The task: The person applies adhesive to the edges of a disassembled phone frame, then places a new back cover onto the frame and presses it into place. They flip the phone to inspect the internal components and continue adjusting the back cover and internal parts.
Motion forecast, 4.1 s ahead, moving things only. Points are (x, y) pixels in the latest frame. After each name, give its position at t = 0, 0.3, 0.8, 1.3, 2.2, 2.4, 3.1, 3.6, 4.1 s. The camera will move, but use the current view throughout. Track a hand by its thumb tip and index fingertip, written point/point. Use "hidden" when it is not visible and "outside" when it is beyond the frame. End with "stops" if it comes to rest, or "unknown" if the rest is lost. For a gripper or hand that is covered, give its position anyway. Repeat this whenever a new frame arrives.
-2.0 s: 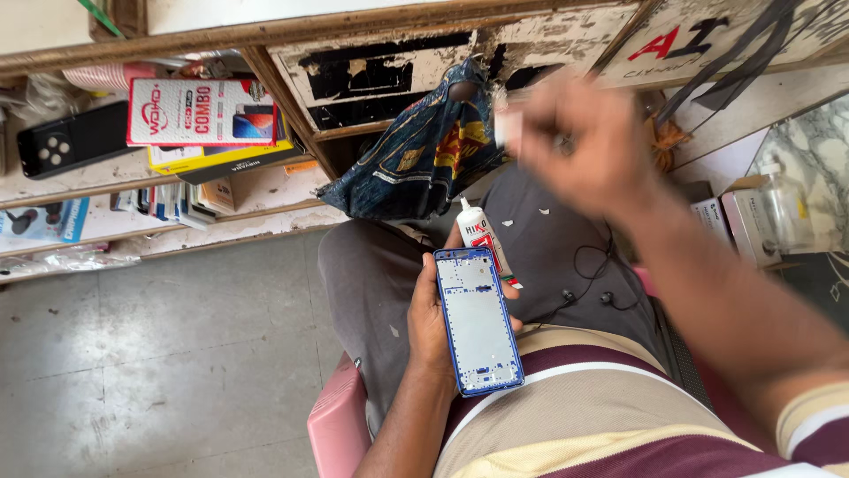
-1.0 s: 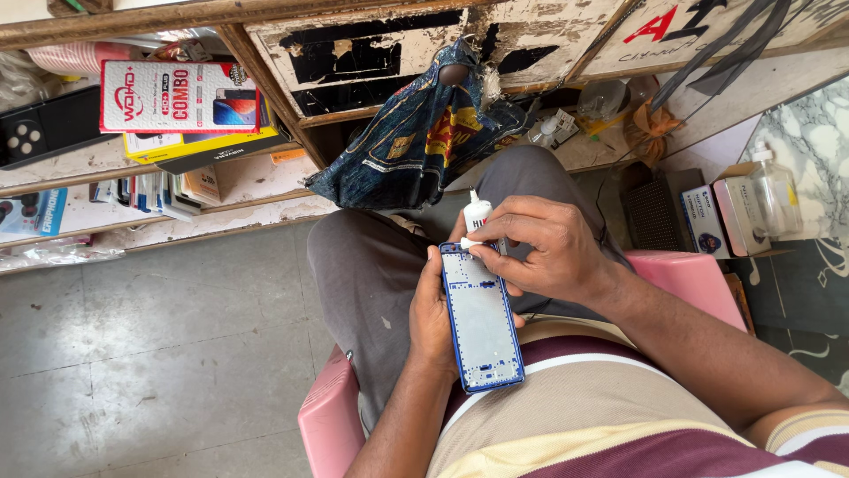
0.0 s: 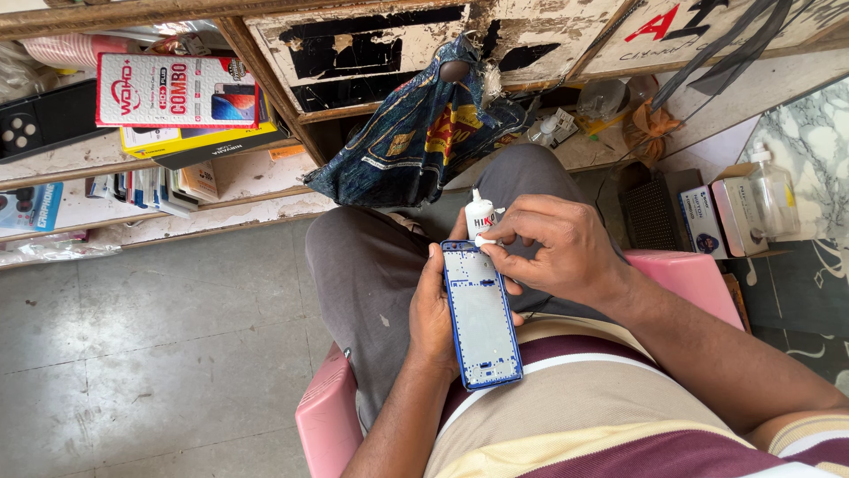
white and red glue tube: (484, 228) (484, 229) (482, 228) (481, 228) (505, 241) (506, 243) (507, 246) (510, 254) (511, 254)
small white glue cap: (483, 242) (490, 241) (499, 238) (503, 239) (529, 184) (526, 189) (529, 195) (531, 204) hidden
left hand: (429, 242)/(470, 212) (427, 242)/(469, 211) (426, 242)/(466, 212) (425, 241)/(465, 212) (449, 245)/(495, 229) (449, 246)/(493, 226) (452, 246)/(495, 229) (458, 246)/(500, 235) (458, 246)/(499, 238)
right hand: (487, 248)/(488, 233) (495, 249)/(498, 236) (504, 246)/(506, 231) (510, 244)/(509, 231) (536, 191)/(528, 180) (534, 193)/(523, 184) (537, 199)/(526, 192) (534, 204)/(526, 201) (516, 223)/(527, 218)

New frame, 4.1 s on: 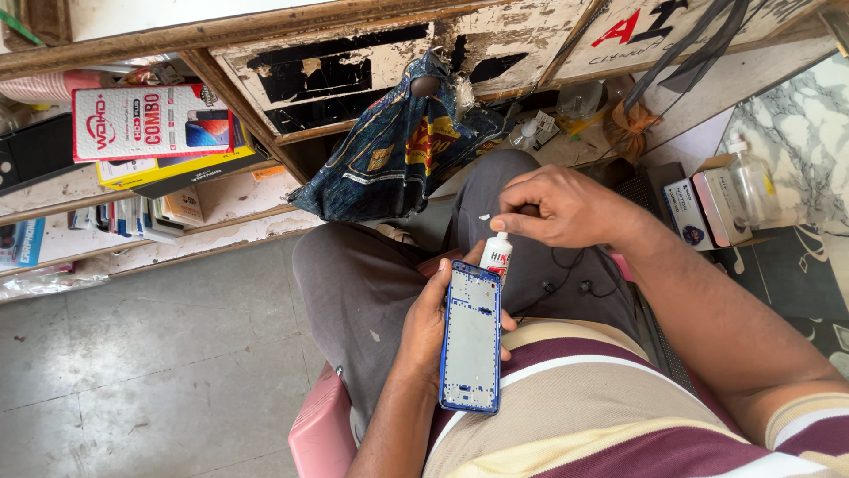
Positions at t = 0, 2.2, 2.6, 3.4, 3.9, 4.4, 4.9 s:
blue phone frame: (471, 337) (413, 298) (406, 291) (404, 280) (410, 273) (410, 272) (409, 259)
white and red glue tube: (495, 262) (458, 171) hidden hidden hidden hidden hidden
left hand: (441, 258)/(483, 246) (346, 243)/(386, 202) (337, 247)/(374, 200) (338, 290)/(312, 214) (356, 299)/(306, 207) (367, 310)/(302, 205) (375, 284)/(348, 203)
right hand: (497, 231)/(508, 225) outside (682, 239)/(675, 165) (450, 365)/(451, 216) (454, 342)/(459, 215) (458, 338)/(462, 214) (455, 324)/(463, 207)

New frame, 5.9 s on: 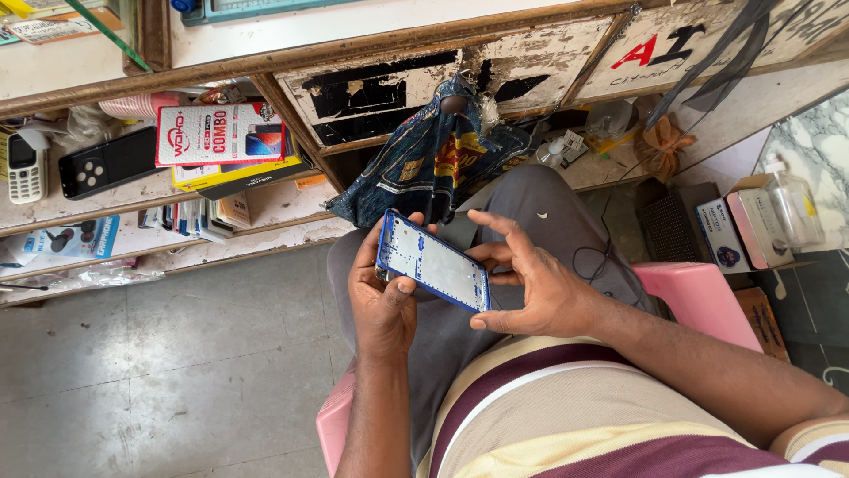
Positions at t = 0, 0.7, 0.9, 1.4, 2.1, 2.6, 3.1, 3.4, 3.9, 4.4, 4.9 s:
blue phone frame: (432, 263) (424, 269) (423, 268) (412, 260) (404, 264) (401, 264) (405, 261) (432, 282) (473, 319) (499, 316) (493, 316)
phone display panel with flex cable: hidden hidden hidden hidden hidden hidden hidden outside (537, 209) (522, 214) (521, 221)
left hand: (410, 278)/(395, 215) (389, 290)/(386, 214) (387, 285)/(382, 212) (370, 273)/(373, 208) (360, 259)/(375, 213) (356, 260)/(373, 213) (362, 257)/(372, 209) (400, 284)/(403, 215) (456, 315)/(447, 232) (489, 311)/(480, 216) (485, 309)/(471, 211)
right hand: (473, 326)/(476, 214) (510, 200)/(500, 149) (516, 9)/(511, 10) outside outside outside outside outside (559, 178)/(499, 191) (543, 179)/(492, 207) (542, 185)/(492, 218)

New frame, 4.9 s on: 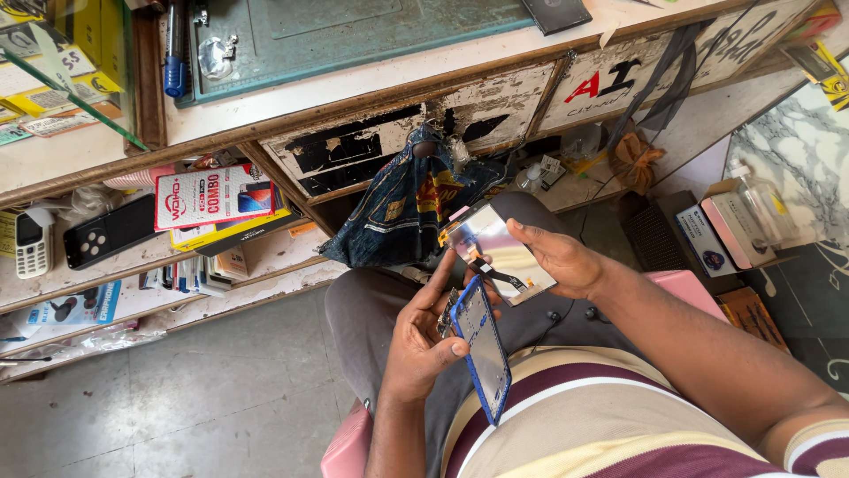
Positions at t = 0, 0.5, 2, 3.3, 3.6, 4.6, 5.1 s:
blue phone frame: (482, 349) (475, 359) (458, 329) (432, 302) (433, 302) (433, 307) (446, 308)
phone display panel with flex cable: (501, 255) (507, 259) (516, 237) (505, 272) (502, 275) (499, 271) (473, 289)
left hand: (470, 345)/(454, 252) (451, 349)/(463, 261) (426, 330)/(434, 258) (407, 317)/(391, 248) (410, 316)/(392, 249) (407, 325)/(394, 250) (431, 324)/(401, 253)
right hand: (516, 221)/(475, 254) (522, 222)/(480, 256) (549, 208)/(486, 219) (525, 285)/(488, 241) (519, 296)/(484, 243) (509, 287)/(482, 234) (486, 324)/(461, 254)

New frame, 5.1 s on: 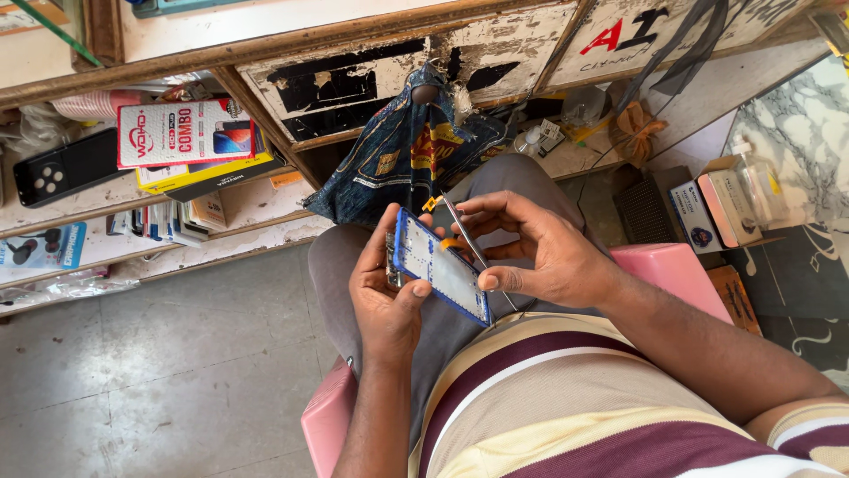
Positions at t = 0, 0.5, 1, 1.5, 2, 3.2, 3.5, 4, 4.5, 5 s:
phone display panel with flex cable: (474, 250) (472, 249) (460, 252) (455, 254) stops
right hand: (486, 286)/(462, 211) (481, 286)/(458, 211) (462, 292)/(450, 215) (456, 294)/(446, 216) (452, 291)/(443, 214) (460, 286)/(447, 210) (457, 291)/(445, 213) (457, 293)/(445, 213) (462, 287)/(446, 209) (467, 285)/(446, 210)

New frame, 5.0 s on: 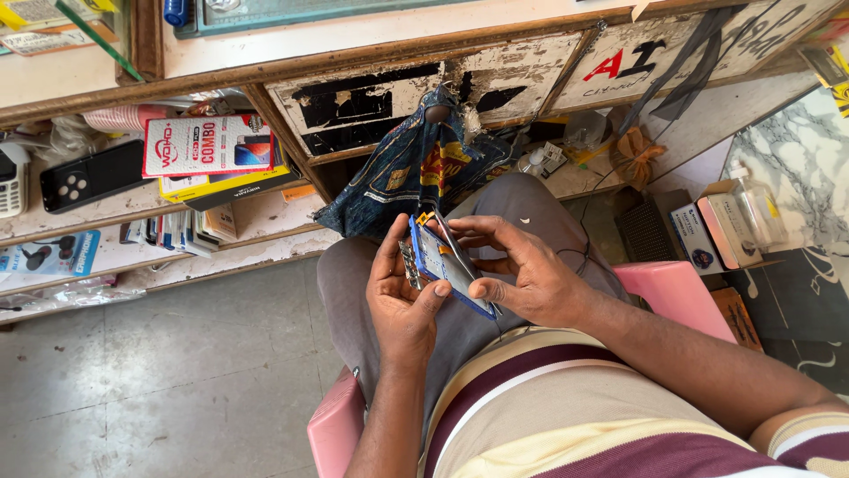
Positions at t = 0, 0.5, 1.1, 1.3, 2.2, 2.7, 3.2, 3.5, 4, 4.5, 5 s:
right hand: (476, 296)/(455, 224) (473, 299)/(452, 226) (469, 302)/(452, 222) (471, 306)/(449, 225) (464, 314)/(447, 227) (465, 315)/(444, 229) (472, 304)/(450, 228) (467, 303)/(447, 227) (463, 308)/(441, 234) (458, 307)/(443, 232) (452, 307)/(443, 232)

